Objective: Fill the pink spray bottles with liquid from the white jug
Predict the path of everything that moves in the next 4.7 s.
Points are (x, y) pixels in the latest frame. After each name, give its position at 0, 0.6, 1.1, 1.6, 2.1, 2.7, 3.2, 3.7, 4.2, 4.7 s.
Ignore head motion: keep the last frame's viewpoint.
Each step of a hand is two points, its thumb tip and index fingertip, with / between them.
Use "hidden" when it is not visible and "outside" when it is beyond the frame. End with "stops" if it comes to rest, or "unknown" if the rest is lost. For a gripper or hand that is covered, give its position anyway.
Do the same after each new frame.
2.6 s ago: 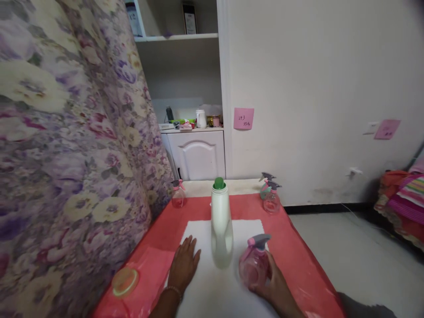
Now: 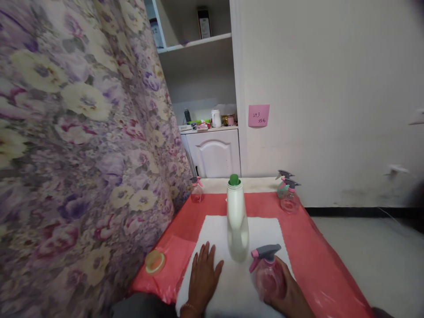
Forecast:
pink translucent spray bottle: (270, 280) (269, 280) (270, 280) (271, 298) (270, 305) (269, 304) (271, 300) (273, 300) stops
grey and pink spray trigger head: (266, 253) (266, 252) (264, 251) (262, 258) (257, 265) (261, 266) (263, 261) (258, 257) stops
left hand: (219, 262)/(214, 247) (219, 262)/(214, 247) (216, 264)/(216, 253) (260, 265)/(268, 256) (268, 276)/(273, 276) (262, 278)/(266, 262) (264, 279)/(268, 260) (266, 275)/(265, 265) (267, 273)/(263, 263) (269, 273)/(263, 259)
right hand: (269, 292)/(271, 257) (269, 292)/(270, 257) (267, 291)/(269, 256) (265, 317)/(253, 272) (271, 294)/(255, 278) (271, 306)/(255, 269) (270, 303)/(254, 268) (272, 316)/(258, 269) (271, 315)/(259, 268) outside/(260, 268)

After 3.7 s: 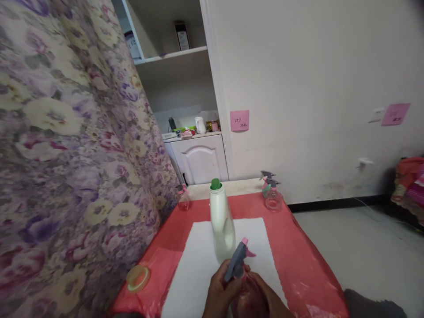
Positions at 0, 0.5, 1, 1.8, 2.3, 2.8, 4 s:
pink translucent spray bottle: (250, 299) (251, 298) (252, 298) (252, 297) (253, 297) (253, 297) (249, 290)
grey and pink spray trigger head: (237, 260) (236, 259) (236, 260) (237, 258) (236, 257) (237, 256) (228, 246)
left hand: (244, 276)/(244, 267) (245, 274)/(244, 265) (246, 273)/(243, 261) (247, 272)/(243, 264) (248, 271)/(243, 262) (247, 269)/(243, 260) (239, 259)/(236, 250)
right hand: (247, 315)/(237, 272) (247, 315)/(239, 270) outside/(240, 271) outside/(241, 269) outside/(241, 267) (246, 316)/(241, 268) (246, 291)/(242, 267)

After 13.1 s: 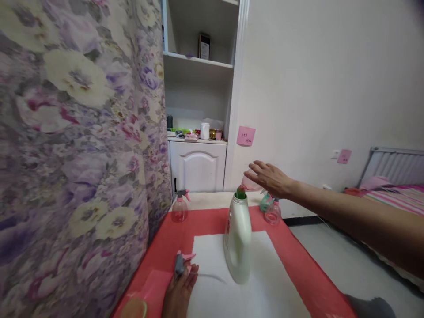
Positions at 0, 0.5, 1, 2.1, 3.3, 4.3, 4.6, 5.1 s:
pink translucent spray bottle: (254, 181) (249, 186) (250, 186) (280, 290) (278, 294) (284, 310) stops
grey and pink spray trigger head: hidden (181, 264) (181, 264) (174, 262) (251, 252) (273, 272) stops
right hand: (263, 179)/(246, 175) (253, 181)/(242, 181) (256, 184)/(242, 182) outside/(275, 267) outside/(272, 270) outside/(277, 282) outside/(276, 283) outside/(277, 287)

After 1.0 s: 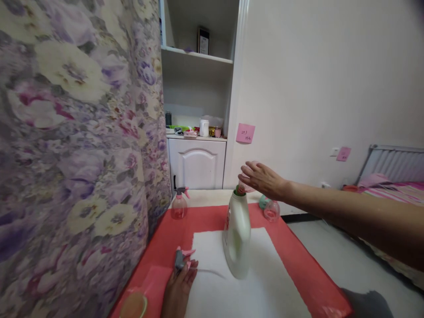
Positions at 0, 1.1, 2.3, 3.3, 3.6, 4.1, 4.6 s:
pink translucent spray bottle: (250, 184) (278, 285) (276, 289) (282, 304) (281, 304) (283, 307) (279, 310)
grey and pink spray trigger head: (181, 260) (173, 258) (250, 248) (271, 267) (274, 265) (271, 266) (269, 265)
left hand: (189, 266)/(183, 252) (190, 268)/(181, 261) (269, 251)/(249, 241) (290, 276)/(271, 267) (294, 276)/(276, 267) (291, 278)/(275, 270) (288, 276)/(273, 269)
right hand: (255, 181)/(242, 179) (284, 312)/(273, 263) outside/(271, 266) outside/(276, 277) outside/(274, 278) outside/(275, 282) outside/(276, 286)

